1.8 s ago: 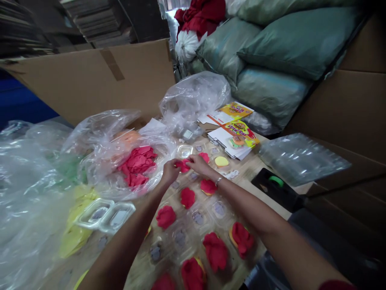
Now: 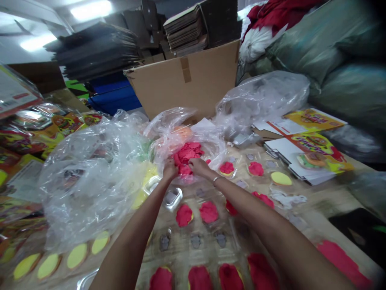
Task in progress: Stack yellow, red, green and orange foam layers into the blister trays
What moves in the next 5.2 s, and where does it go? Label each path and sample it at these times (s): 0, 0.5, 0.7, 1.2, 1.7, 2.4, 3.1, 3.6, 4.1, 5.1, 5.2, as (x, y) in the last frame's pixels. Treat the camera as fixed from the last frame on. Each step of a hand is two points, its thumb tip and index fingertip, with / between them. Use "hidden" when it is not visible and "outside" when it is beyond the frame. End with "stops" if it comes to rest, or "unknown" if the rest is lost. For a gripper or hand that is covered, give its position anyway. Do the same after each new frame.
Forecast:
red foam slice: hidden hidden hidden (185, 168) (184, 166) (220, 171) (275, 172) (283, 177) stops
red foam slice: hidden hidden hidden hidden hidden hidden hidden hidden (191, 170) (137, 247) (138, 247)
left hand: (181, 166)/(179, 162) (178, 159)/(177, 160) (184, 160)/(182, 160) (187, 166)/(182, 162) unknown
right hand: (191, 165)/(190, 166) (188, 168)/(188, 165) (195, 167)/(194, 160) (191, 169)/(189, 166) (190, 173)/(190, 173) (224, 170)/(226, 172) (286, 171)/(283, 168) (244, 166)/(242, 166) (197, 165)/(200, 164) (151, 234)/(150, 231) (151, 234)/(151, 229)

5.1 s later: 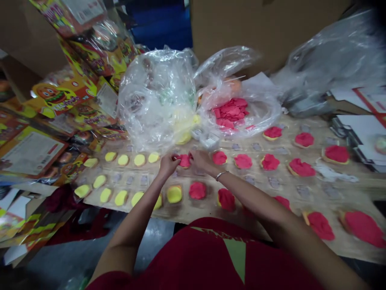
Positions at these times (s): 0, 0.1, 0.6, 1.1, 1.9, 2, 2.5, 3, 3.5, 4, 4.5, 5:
red foam slice: hidden hidden hidden hidden (223, 119) (216, 131) (185, 169) (176, 199) (174, 206) (178, 201) stops
red foam slice: hidden hidden hidden hidden hidden hidden (167, 175) (143, 204) (150, 202) (150, 202) (153, 197) (153, 197)
left hand: (181, 160)/(180, 159) (181, 161)/(181, 160) (181, 159)/(182, 160) (209, 149)/(209, 136) (211, 128)/(212, 125) (209, 128)/(210, 128) (164, 173)/(165, 171) (151, 198)/(150, 196) (152, 206)/(155, 197) (160, 208)/(161, 201) unknown
right hand: (191, 159)/(189, 158) (191, 159)/(191, 157) (241, 112)/(240, 115) (221, 124)/(220, 125) (223, 120)/(222, 117) (215, 130)/(215, 126) (188, 170)/(190, 168) (171, 197)/(175, 194) (178, 203)/(175, 204) (181, 187)/(180, 186) (250, 124)/(249, 128) (230, 118)/(234, 120)

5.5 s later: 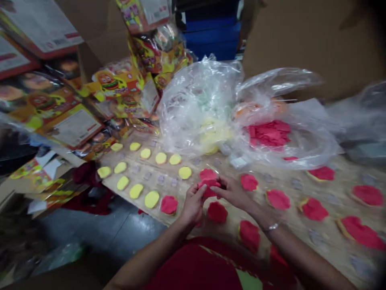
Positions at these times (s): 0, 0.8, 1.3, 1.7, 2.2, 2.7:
red foam slice: (209, 188) (186, 170) stops
red foam slice: hidden hidden hidden hidden (262, 135) (209, 177)
left hand: (207, 184)/(208, 182) (182, 172)/(186, 170) (188, 165)/(187, 164) (220, 170)/(219, 167) (228, 174)/(227, 171) (213, 175)/(209, 173)
right hand: (210, 189)/(213, 188) (227, 187)/(227, 188) unknown

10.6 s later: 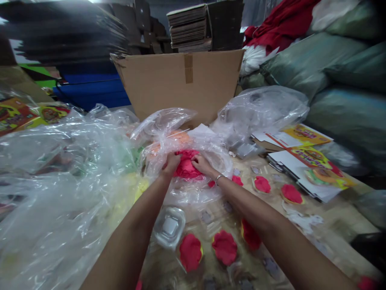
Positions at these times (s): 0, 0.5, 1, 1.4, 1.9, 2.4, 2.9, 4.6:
red foam slice: hidden hidden hidden hidden (184, 159) (186, 203) outside outside
right hand: (193, 161)/(192, 163) (191, 165)/(191, 165) (192, 160)/(191, 162) (186, 164)/(188, 164) (186, 161)/(188, 159) (196, 199)/(191, 190) outside (56, 275)/(64, 278)

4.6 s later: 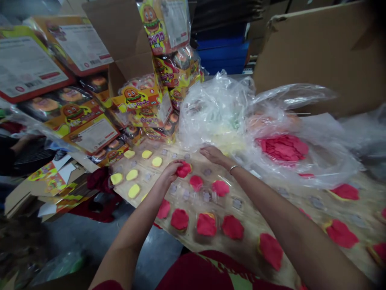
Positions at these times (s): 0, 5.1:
red foam slice: (183, 169) (200, 160)
left hand: (186, 165)/(184, 161) (201, 162)/(199, 156)
right hand: (200, 151)/(199, 155) (289, 150)/(284, 147)

